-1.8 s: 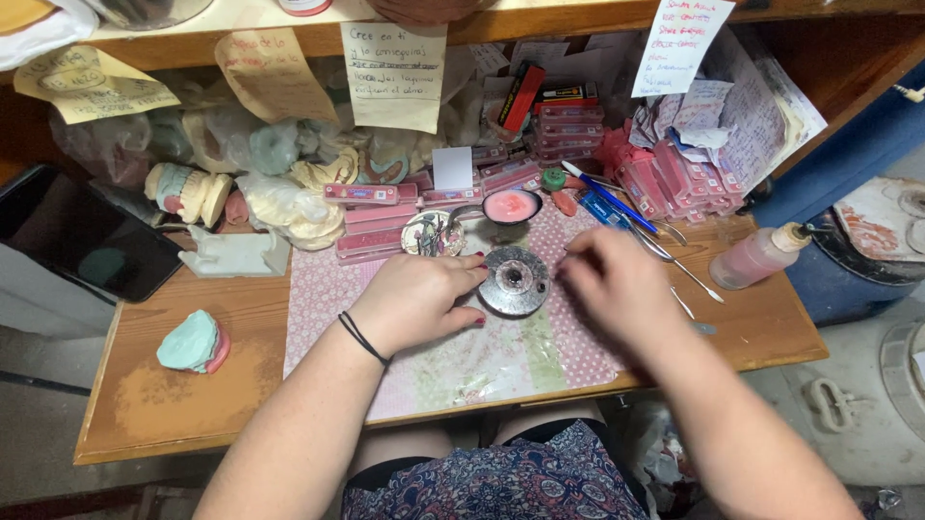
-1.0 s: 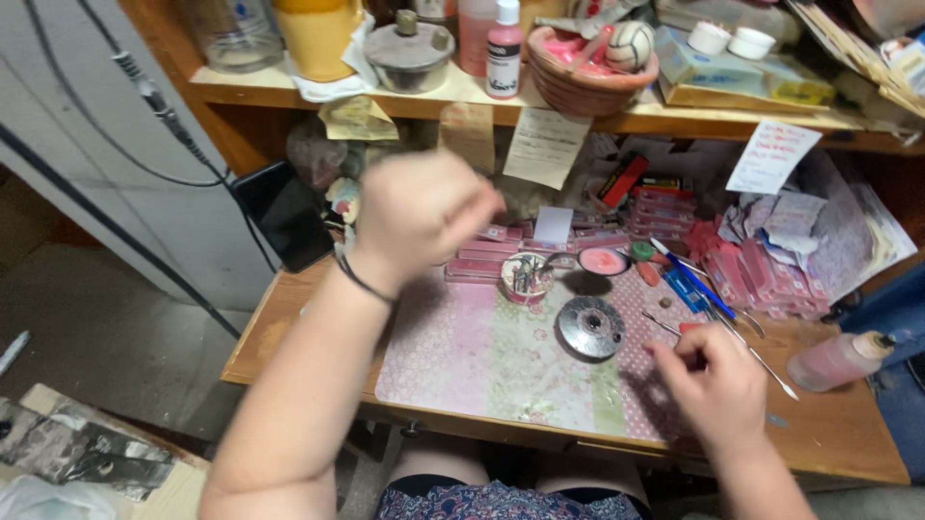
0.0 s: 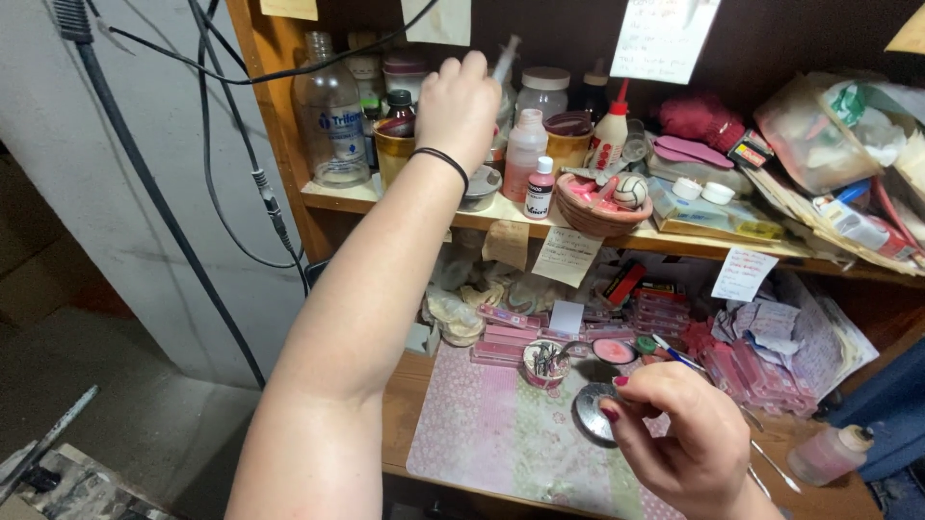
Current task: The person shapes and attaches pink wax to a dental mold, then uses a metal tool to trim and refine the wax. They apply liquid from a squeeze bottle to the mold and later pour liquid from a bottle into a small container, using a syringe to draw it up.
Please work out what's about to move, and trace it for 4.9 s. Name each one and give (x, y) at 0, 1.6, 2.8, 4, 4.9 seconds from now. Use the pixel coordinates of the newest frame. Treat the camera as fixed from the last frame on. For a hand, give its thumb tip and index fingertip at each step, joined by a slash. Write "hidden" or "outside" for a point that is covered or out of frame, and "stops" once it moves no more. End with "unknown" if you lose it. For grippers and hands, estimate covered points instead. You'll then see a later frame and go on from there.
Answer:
plastic syringe: (504, 61) (682, 440) stops
small glass jar: (502, 104) (534, 413) stops
clear plastic bottle: hidden hidden outside outside (578, 516)
red bottle cap: hidden hidden outside (640, 492) (560, 447)
left hand: (469, 111)/(481, 101) outside unknown
right hand: (610, 407)/(622, 396) outside outside outside/(641, 485) outside/(606, 462)

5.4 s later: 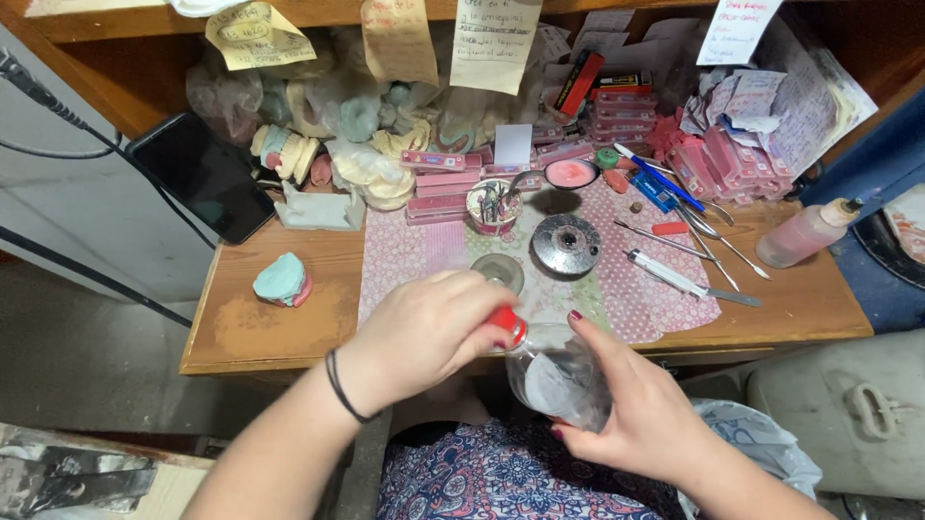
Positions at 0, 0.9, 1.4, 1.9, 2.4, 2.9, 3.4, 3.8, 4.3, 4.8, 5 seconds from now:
clear plastic bottle: (558, 374) (594, 305) (597, 301) (598, 300) (598, 301) (598, 300) (598, 300) (600, 305) (605, 386) (688, 423) (731, 456)
red bottle cap: (504, 326) (445, 262) (447, 264) (449, 267) (449, 267) (448, 268) (448, 268) (448, 259) (545, 336) (666, 383) (710, 411)
left hand: (504, 328)/(504, 302) (449, 277)/(453, 248) (448, 280)/(456, 252) (446, 280)/(457, 253) (443, 283)/(458, 254) (444, 282)/(457, 254) (443, 281)/(456, 254) (449, 273)/(451, 242) (550, 317)/(512, 339) (652, 395)/(663, 374) (725, 425)/(709, 399)
right hand: (564, 429)/(579, 319) (613, 361)/(601, 256) (624, 358)/(602, 255) (627, 357)/(602, 252) (628, 357)/(600, 251) (628, 358)/(601, 252) (626, 358)/(601, 252) (594, 361)/(608, 241) (591, 429)/(628, 330) (663, 472)/(718, 373) (711, 511)/(764, 407)

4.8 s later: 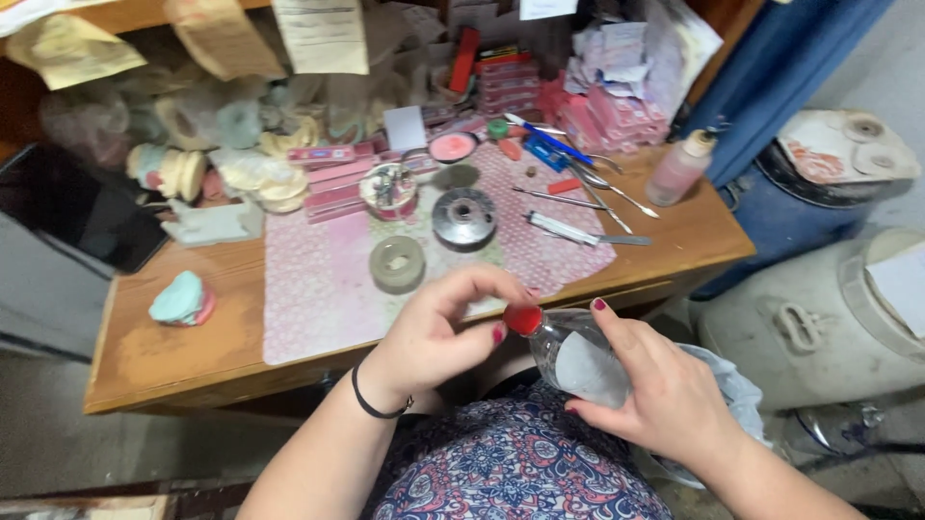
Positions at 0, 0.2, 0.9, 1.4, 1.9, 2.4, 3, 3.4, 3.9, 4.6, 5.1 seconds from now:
plastic syringe: (564, 228) (564, 228) (564, 228) (564, 228) (564, 228) (564, 228) (583, 232) (521, 229) (441, 260) (455, 260) (491, 239)
clear plastic bottle: (584, 358) (628, 381) (752, 386) (689, 299) hidden hidden hidden hidden hidden hidden hidden
red bottle cap: (523, 318) (584, 339) (804, 371) (706, 293) hidden hidden hidden hidden hidden hidden hidden
left hand: (509, 331)/(522, 311) (594, 349)/(584, 329) (688, 353)/(712, 339) (595, 303)/(606, 292) (597, 299)/(598, 288) (614, 297)/(621, 286) (518, 352)/(525, 338) (386, 295)/(371, 265) (425, 274)/(426, 249) (418, 275)/(422, 254) (423, 278)/(404, 227)
right hand: (572, 408)/(599, 306) (619, 435)/(647, 330) (764, 392)/(773, 352) (693, 298)/(705, 291) (627, 312)/(620, 312) (791, 265)/(798, 257) (599, 241)/(607, 228) (534, 250)/(561, 221) (427, 265)/(438, 238) (457, 278)/(470, 214) (480, 247)/(493, 231)

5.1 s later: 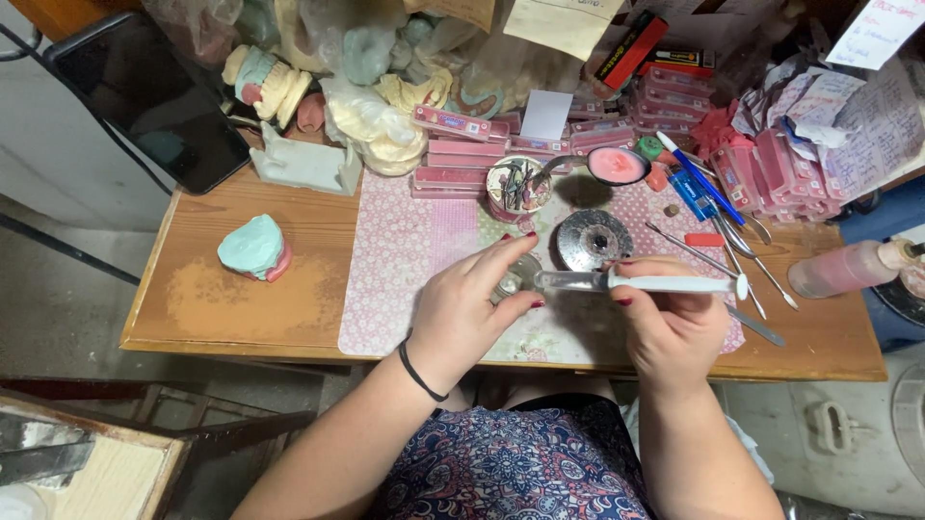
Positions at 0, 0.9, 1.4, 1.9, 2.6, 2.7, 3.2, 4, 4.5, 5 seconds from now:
plastic syringe: (622, 282) (718, 266) (698, 245) (667, 252) (551, 288) (554, 289) (580, 294) (719, 258) (715, 252) (669, 254)
left hand: (531, 299)/(531, 240) (532, 303)/(525, 247) (530, 302)/(524, 247) (531, 300)/(523, 246) (524, 293)/(535, 271) (524, 293)/(535, 273) (527, 292)/(536, 268) (532, 298)/(524, 237) stops
right hand: (611, 289)/(627, 273) (721, 262)/(728, 256) (691, 248)/(807, 223) (699, 242)/(714, 239) (566, 296)/(577, 293) (582, 298)/(596, 296) (562, 301)/(580, 263) (723, 256)/(748, 249) (714, 255)/(853, 235) (703, 246)/(721, 243)

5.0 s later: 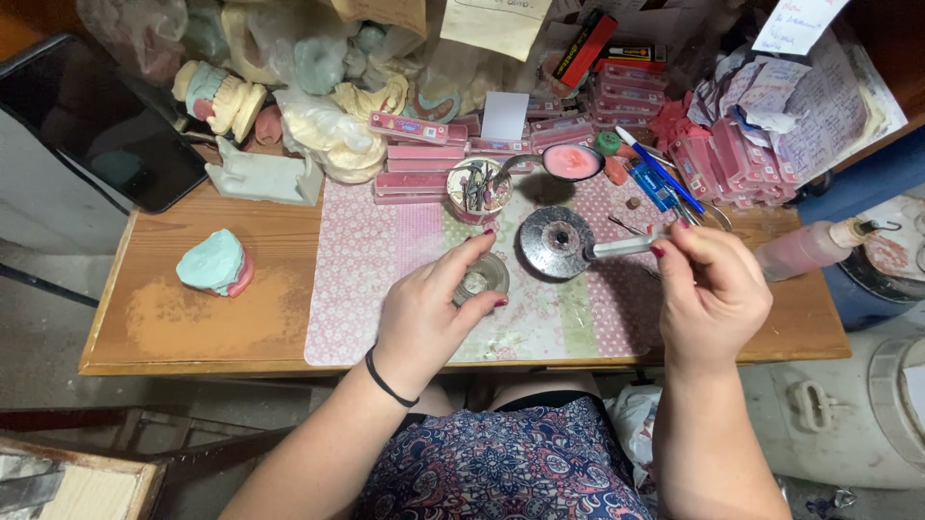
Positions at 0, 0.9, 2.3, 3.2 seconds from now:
plastic syringe: (630, 246) (519, 285) (676, 250) (626, 248)
left hand: (500, 297)/(488, 238) (491, 291)/(502, 268) (499, 298)/(490, 239) (501, 296)/(485, 233)
right hand: (661, 236)/(678, 232) (542, 294)/(548, 288) (684, 249)/(729, 236) (663, 233)/(677, 230)

